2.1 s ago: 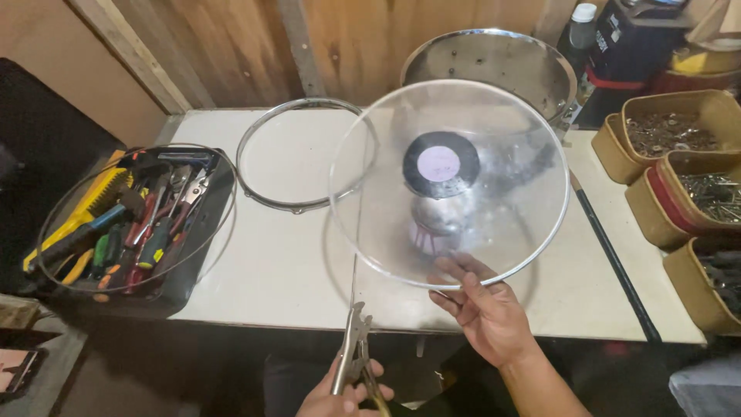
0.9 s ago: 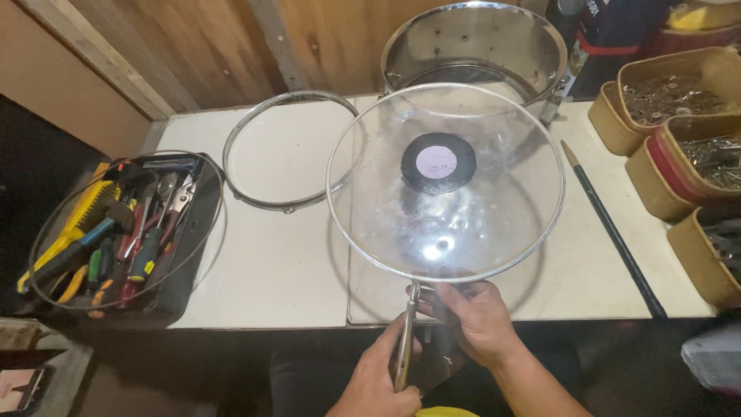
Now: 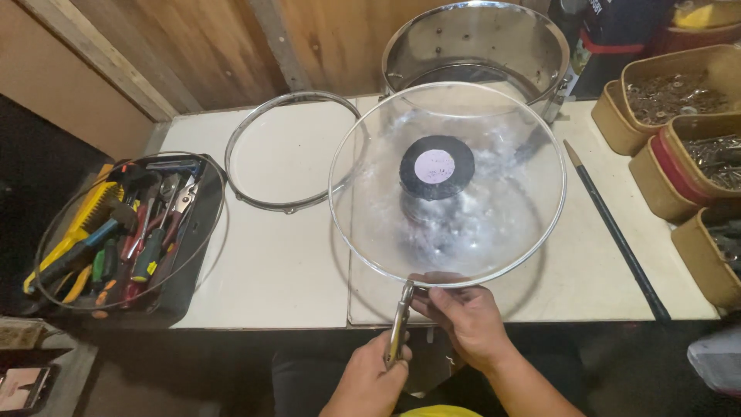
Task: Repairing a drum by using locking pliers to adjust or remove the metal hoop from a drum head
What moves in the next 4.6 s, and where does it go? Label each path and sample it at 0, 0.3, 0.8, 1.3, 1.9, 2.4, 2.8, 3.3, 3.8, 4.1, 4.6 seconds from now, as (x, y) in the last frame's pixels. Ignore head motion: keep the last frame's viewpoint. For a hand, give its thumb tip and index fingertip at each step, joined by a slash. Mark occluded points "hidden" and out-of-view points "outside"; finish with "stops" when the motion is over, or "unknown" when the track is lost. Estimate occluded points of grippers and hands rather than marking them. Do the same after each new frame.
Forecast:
clear drum head with black center dot: (446, 183) (442, 186) (442, 188) (443, 191) (434, 188) (434, 189) (436, 188) (435, 190) (434, 188) (429, 189) (428, 191)
silver locking pliers: (398, 324) (391, 323) (386, 323) stops
left hand: (399, 363)/(409, 356) (394, 359)/(400, 357) (395, 346)/(393, 344) (393, 349)/(384, 348) (392, 345)/(392, 338) (395, 344)/(388, 341) (393, 342)/(388, 340) (396, 343)/(392, 341) (393, 335)/(385, 337) (397, 339)/(392, 340) (403, 343)/(392, 340)
right hand: (433, 291)/(424, 280) (422, 295)/(415, 283) (416, 298)/(409, 288) (421, 305)/(411, 293) (420, 298)/(412, 288) (414, 299)/(406, 290) (416, 298)/(408, 290) (415, 298)/(407, 291) (419, 299)/(412, 289) (417, 297)/(409, 290) (413, 302)/(404, 293)

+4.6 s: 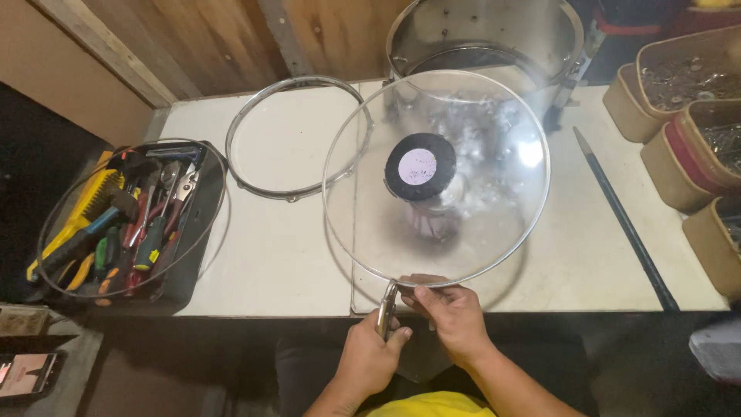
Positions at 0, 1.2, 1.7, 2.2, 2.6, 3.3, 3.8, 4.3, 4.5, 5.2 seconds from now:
silver locking pliers: (386, 312) (387, 310) (389, 312) (389, 312) (392, 305) (383, 331) (382, 339) (390, 341) (399, 347) (399, 341)
left hand: (407, 331)/(395, 328) (403, 329)/(395, 325) (412, 333)/(400, 322) (410, 331)/(396, 324) (406, 330)/(400, 319) (402, 403)/(395, 321) (396, 400)/(404, 337) (397, 405)/(405, 344) (401, 408)/(409, 344) (401, 398)/(410, 353)
right hand: (417, 290)/(409, 281) (422, 288)/(414, 283) (416, 291)/(413, 282) (413, 292)/(411, 283) (385, 316)/(392, 291) (380, 310)/(387, 295) (402, 294)/(392, 285) (441, 285)/(435, 279) (437, 287)/(435, 282) (430, 290)/(427, 282)

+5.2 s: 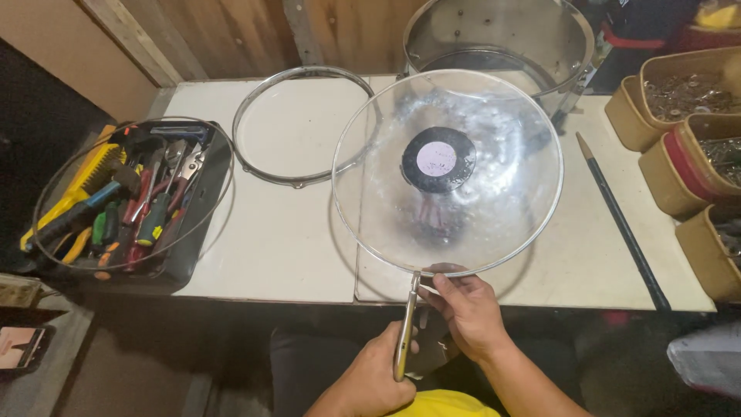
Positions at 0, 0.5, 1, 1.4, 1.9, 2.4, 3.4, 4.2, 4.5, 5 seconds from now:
silver locking pliers: (406, 327) (399, 317) (388, 314) (387, 309) (395, 314) (395, 313) (400, 313) (393, 310) stops
left hand: (407, 381)/(416, 339) (408, 351)/(409, 333) (393, 345)/(391, 339) (384, 339)/(387, 338) (386, 364)/(401, 328) (387, 355)/(402, 331) (398, 355)/(407, 330) (411, 342)/(398, 333) (405, 339)/(390, 336) (393, 346)/(401, 328)
right hand: (438, 278)/(435, 271) (433, 279)/(432, 272) (422, 282)/(420, 273) (432, 281)/(426, 273) (433, 279)/(428, 272) (430, 280)/(427, 271) (428, 280)/(426, 271) (419, 282)/(417, 271) (437, 281)/(425, 277) (430, 279)/(424, 274)

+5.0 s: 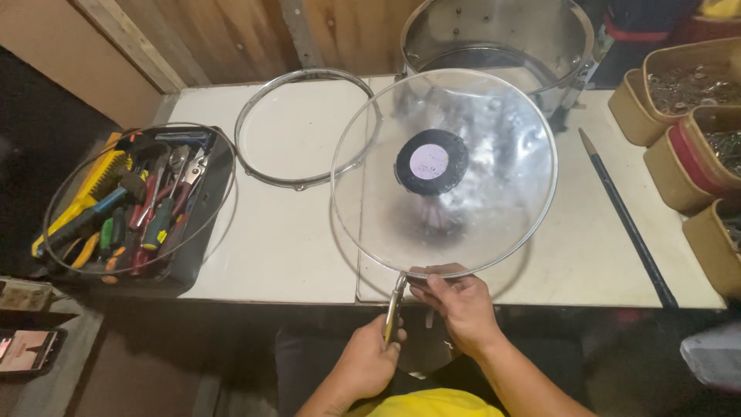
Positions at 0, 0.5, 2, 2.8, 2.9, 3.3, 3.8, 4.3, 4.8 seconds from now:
clear drum head with black center dot: (442, 174) (444, 173) (465, 172) (462, 173) stops
left hand: (394, 345)/(402, 327) (404, 341)/(409, 336) (403, 327)/(391, 321) (401, 326)/(399, 320) (403, 326)/(399, 317) (403, 323)/(391, 320) (399, 322)/(396, 318) stops

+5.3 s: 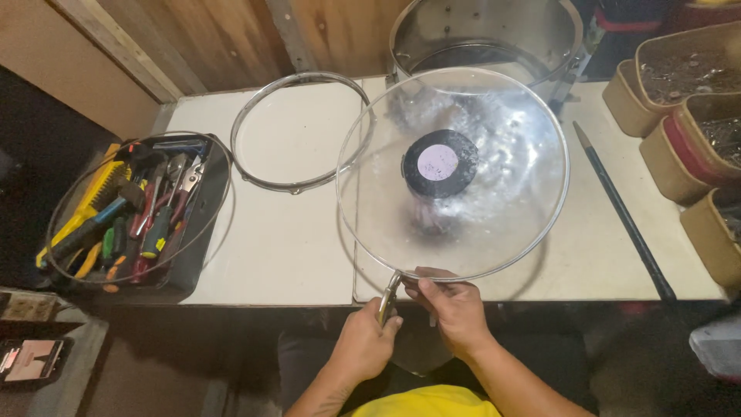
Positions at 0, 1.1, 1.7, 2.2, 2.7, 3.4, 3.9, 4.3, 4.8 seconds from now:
clear drum head with black center dot: (452, 175) (451, 177) (450, 177) (443, 173) (435, 157) (448, 156) (462, 154) (458, 157) (441, 163)
silver locking pliers: (389, 301) (393, 306) (392, 305) (387, 302) (400, 287) (413, 285) (420, 286) (406, 295) (387, 299)
left hand: (398, 319)/(390, 317) (401, 322)/(397, 322) (406, 321)/(400, 320) (410, 317)/(401, 317) (417, 288)/(405, 309) (428, 283)/(417, 304) (442, 306)/(427, 311) (414, 333)/(407, 334) (392, 328)/(387, 334)
right hand: (422, 281)/(418, 272) (422, 283)/(418, 274) (420, 284)/(416, 275) (416, 303)/(410, 285) (374, 382)/(370, 356) (381, 371)/(392, 361) (383, 367)/(390, 351) (385, 369)/(394, 361) (444, 265)/(433, 263)

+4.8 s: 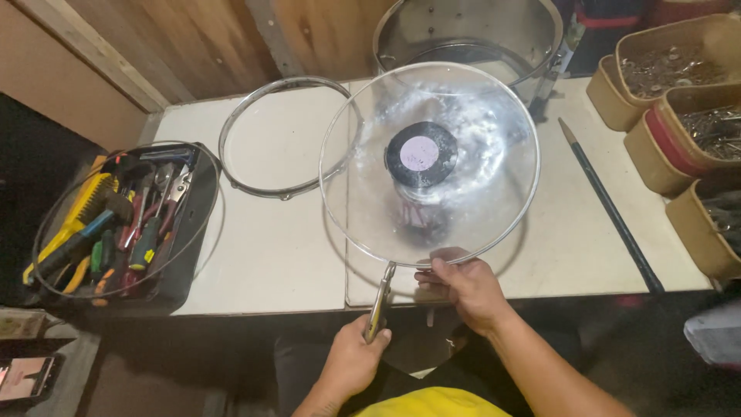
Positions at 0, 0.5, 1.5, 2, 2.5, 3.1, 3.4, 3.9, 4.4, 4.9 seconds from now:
clear drum head with black center dot: (428, 164) (435, 175) (430, 177) (429, 177) (433, 174) stops
silver locking pliers: (380, 302) (368, 308) (374, 317) (376, 315) (377, 308) (380, 311) (381, 311) stops
left hand: (386, 331)/(381, 338) (371, 332)/(358, 345) (367, 358)/(383, 337) (369, 356)/(384, 331) (386, 338)/(379, 332) (376, 350)/(387, 328) (374, 352)/(387, 332) (393, 337)/(387, 325) (391, 334)/(384, 329) (379, 345)/(392, 330)
right hand: (434, 266)/(424, 265) (424, 280)/(427, 280) (421, 277)/(427, 280) (420, 277)/(424, 281) (421, 275)/(425, 279) (419, 281)/(424, 278) stops

